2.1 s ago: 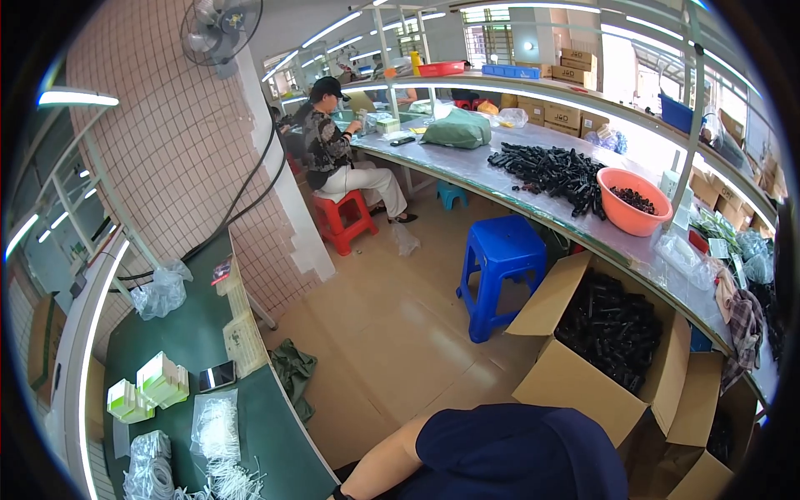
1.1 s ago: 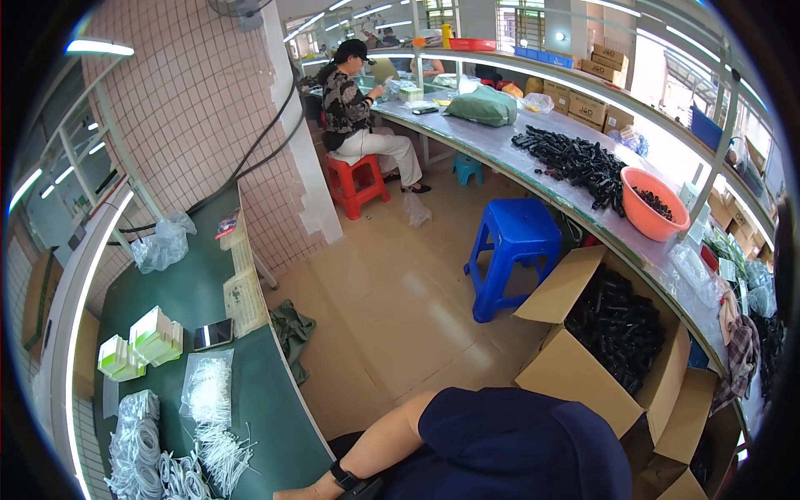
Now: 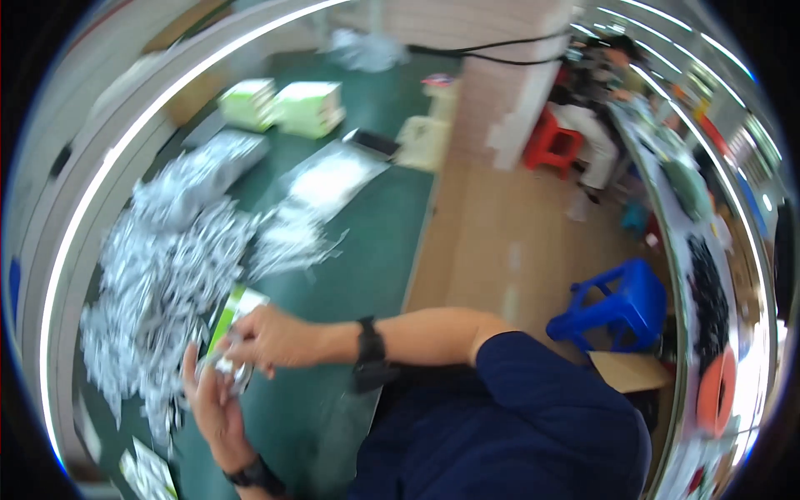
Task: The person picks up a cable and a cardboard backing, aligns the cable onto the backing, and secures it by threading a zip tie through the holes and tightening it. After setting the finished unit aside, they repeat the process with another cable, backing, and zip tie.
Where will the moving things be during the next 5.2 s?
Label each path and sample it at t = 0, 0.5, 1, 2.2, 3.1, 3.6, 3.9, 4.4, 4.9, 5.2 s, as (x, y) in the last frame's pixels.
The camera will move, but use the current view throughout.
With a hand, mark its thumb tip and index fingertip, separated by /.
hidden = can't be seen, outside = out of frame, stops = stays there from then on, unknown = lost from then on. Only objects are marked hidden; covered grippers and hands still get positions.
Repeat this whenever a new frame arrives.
coiled white USB cable: (228, 366) (198, 337) (198, 308) hidden (261, 268) (267, 303) (272, 323) (252, 354) (232, 362) (235, 371)
left hand: (209, 363)/(194, 346) (229, 363)/(177, 341) (228, 320)/(204, 298) (211, 335)/(208, 321) (251, 307)/(246, 302) (282, 317)/(289, 311) (280, 332)/(287, 322) (264, 379)/(266, 369) (252, 384)/(247, 376) (252, 392)/(246, 383)
right hand: (227, 353)/(227, 357) (203, 314)/(198, 313) (202, 307)/(195, 295) (206, 310)/(201, 309) (264, 299)/(264, 283) (289, 322)/(285, 302) (300, 341)/(300, 319) (288, 359)/(265, 354) (264, 364)/(244, 360) (269, 371)/(246, 366)

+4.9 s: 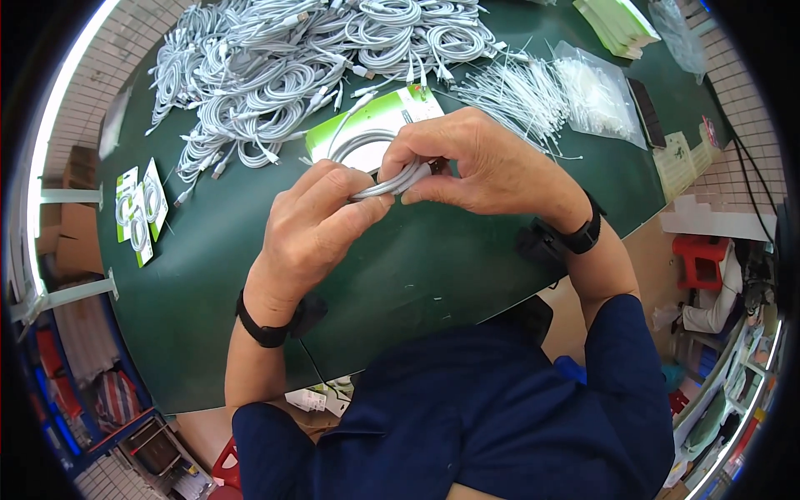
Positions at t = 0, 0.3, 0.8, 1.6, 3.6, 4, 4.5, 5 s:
coiled white USB cable: (374, 164) (362, 173) (363, 168) (383, 173) (388, 148) (382, 152) (373, 190) (365, 149)
green and white backing card: (375, 129) (375, 129) (375, 129) (375, 129) (395, 197) (368, 217) (374, 217) (365, 171)
left hand: (373, 207)/(382, 198) (360, 213)/(367, 201) (359, 210)/(370, 195) (381, 215)/(378, 210) (387, 214)/(385, 199) (392, 251)/(396, 228) (359, 245)/(381, 226) (362, 196)/(381, 168)
right hand: (413, 200)/(393, 176) (404, 208)/(384, 180) (401, 207)/(387, 174) (413, 199)/(403, 179) (411, 181)/(407, 165) (409, 181)/(406, 166) (411, 220)/(402, 213) (397, 182)/(380, 168)

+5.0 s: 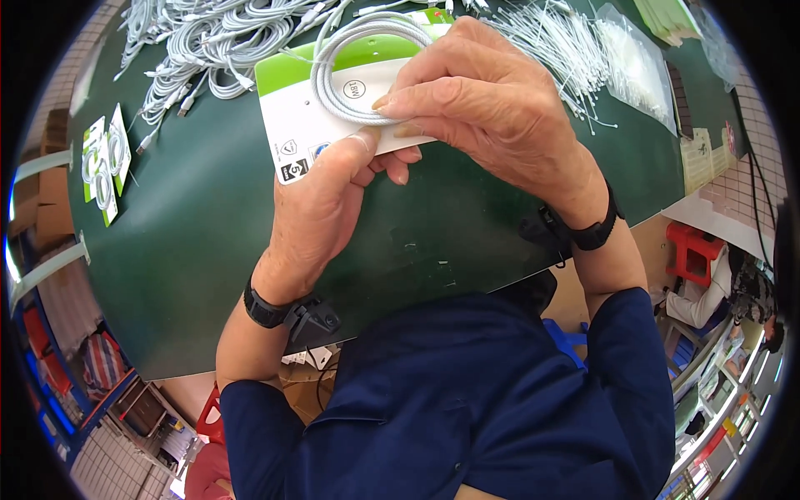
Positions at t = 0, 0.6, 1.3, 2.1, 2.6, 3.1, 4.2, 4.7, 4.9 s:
coiled white USB cable: (372, 70) (357, 95) (373, 112) (366, 113) (337, 66) (346, 72) (376, 199) (506, 257) (554, 300)
green and white backing card: (369, 100) (360, 111) (373, 139) (379, 128) (357, 73) (365, 75) (389, 163) (466, 221) (480, 235)
white zip tie: hidden hidden hidden hidden hidden hidden (535, 9) (499, 34) (522, 61)
left hand: (363, 131)/(390, 97) (350, 91)/(357, 82) (355, 98)/(364, 96) (361, 110)/(353, 90) (335, 70)/(315, 51) (340, 77)/(319, 60) (358, 178)/(351, 145) (422, 232)/(455, 191) (427, 253)/(469, 212)
right hand: (412, 116)/(393, 95) (390, 151)/(383, 123) (398, 166)/(389, 138) (393, 165)/(385, 141) (528, 42)/(527, 18) (533, 47)/(534, 39) (539, 18)/(540, 20) (509, 41)/(510, 32) (514, 69)/(518, 54)

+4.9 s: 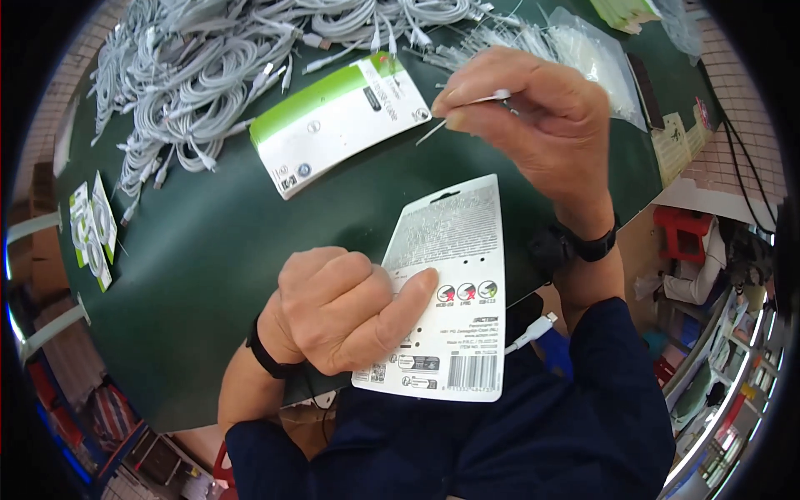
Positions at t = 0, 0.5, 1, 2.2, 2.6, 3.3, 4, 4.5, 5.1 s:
coiled white USB cable: (522, 337) (544, 336) (546, 341) (318, 144) (329, 95) (339, 98) (345, 98) (344, 102) (356, 102)
green and white backing card: (440, 290) (457, 315) (457, 318) (321, 140) (344, 94) (350, 96) (357, 95) (354, 103) (356, 105)
white zip tie: (460, 109) (474, 232) (465, 239) (339, 229) (368, 184) (367, 188) (380, 199) (395, 187) (369, 171)
left hand: (397, 307)/(426, 271) (411, 314)/(446, 289) (410, 315)/(441, 291) (323, 147)/(297, 117) (322, 98)/(298, 78) (335, 102)/(314, 84) (338, 103)/(313, 80) (344, 115)/(322, 94) (340, 110)/(324, 87)
right hand: (454, 118)/(454, 103) (470, 263)/(475, 232) (457, 272)/(461, 251) (465, 117)/(483, 82) (394, 174)/(369, 172) (390, 189)/(371, 188) (370, 187)/(380, 181) (376, 161)/(379, 156) (380, 154)/(383, 150)

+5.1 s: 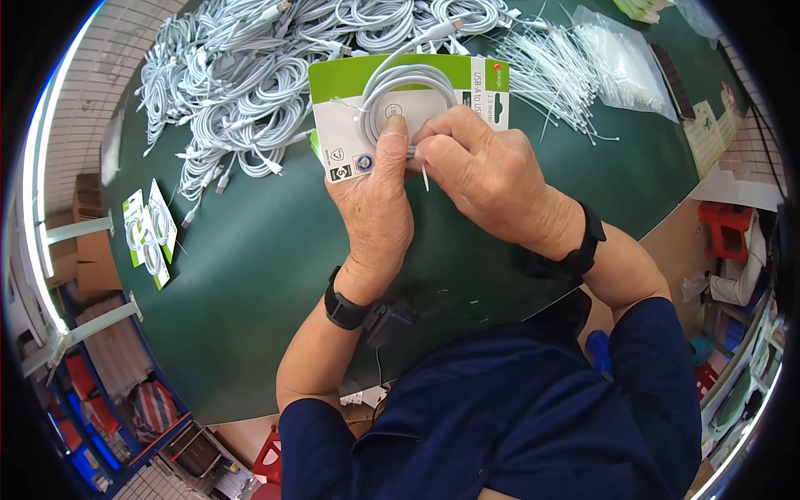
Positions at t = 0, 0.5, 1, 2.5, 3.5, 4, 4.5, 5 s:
coiled white USB cable: (408, 112) (406, 98) (400, 98) (423, 109) (424, 111) (416, 109) (422, 111) (428, 113)
green and white backing card: (408, 115) (405, 105) (402, 100) (426, 111) (419, 105) (408, 102) (414, 104) (419, 107)
white zip tie: (424, 175) (436, 207) (435, 227) (454, 121) (450, 172) (451, 180) (450, 180) (447, 174)
left hand: (395, 121)/(377, 100) (390, 118)/(349, 85) (389, 113)/(353, 80) (413, 127)/(385, 97) (416, 122)/(404, 105) (411, 119)/(393, 101) unknown
right hand: (433, 159)/(436, 155) (432, 174)/(429, 169) (427, 192)/(428, 185) (437, 153)/(460, 137) (465, 152)/(450, 147) (469, 159)/(453, 156) (458, 155)/(450, 151) (454, 152)/(447, 146)

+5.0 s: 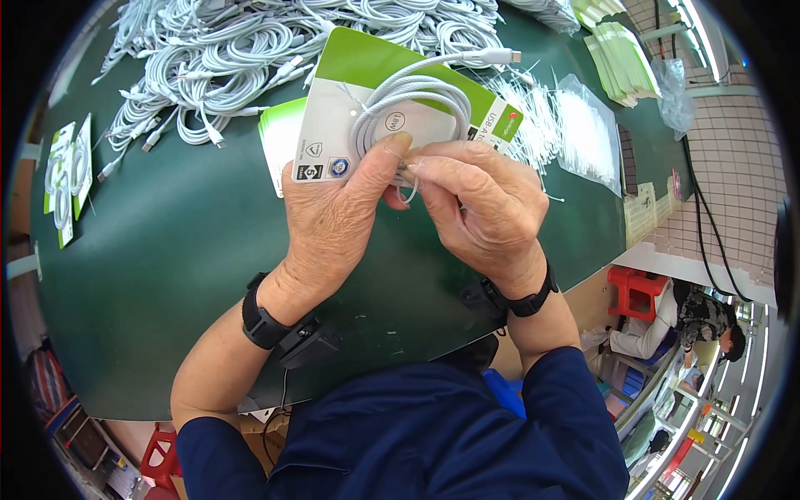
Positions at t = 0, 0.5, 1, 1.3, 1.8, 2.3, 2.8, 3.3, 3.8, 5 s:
coiled white USB cable: (410, 125) (406, 124) (431, 135) (437, 146) (440, 152) (451, 170) (441, 152) (438, 154) (432, 156) (384, 127)
green and white backing card: (402, 115) (405, 118) (439, 135) (443, 146) (441, 152) (450, 164) (444, 152) (444, 153) (443, 152) (394, 126)
white zip tie: (409, 194) (405, 188) (405, 198) (405, 207) (400, 210) (420, 213) (415, 191) (402, 193) (415, 191) hidden
left hand: (402, 137)/(394, 123) (398, 136)/(390, 119) (418, 144)/(405, 109) (420, 160)/(406, 102) (426, 167)/(410, 110) (437, 180)/(420, 123) (445, 203)/(426, 137) (433, 213)/(425, 155) (428, 207)/(431, 165) (391, 157)/(372, 114)
right hand: (420, 173)/(422, 165) (423, 170)/(417, 155) (530, 127)/(514, 103) (497, 175)/(463, 145) (468, 195)/(452, 157) (440, 218)/(429, 166) (414, 210)/(408, 152) (407, 209)/(404, 155) (420, 179)/(420, 127) (466, 124)/(462, 98)

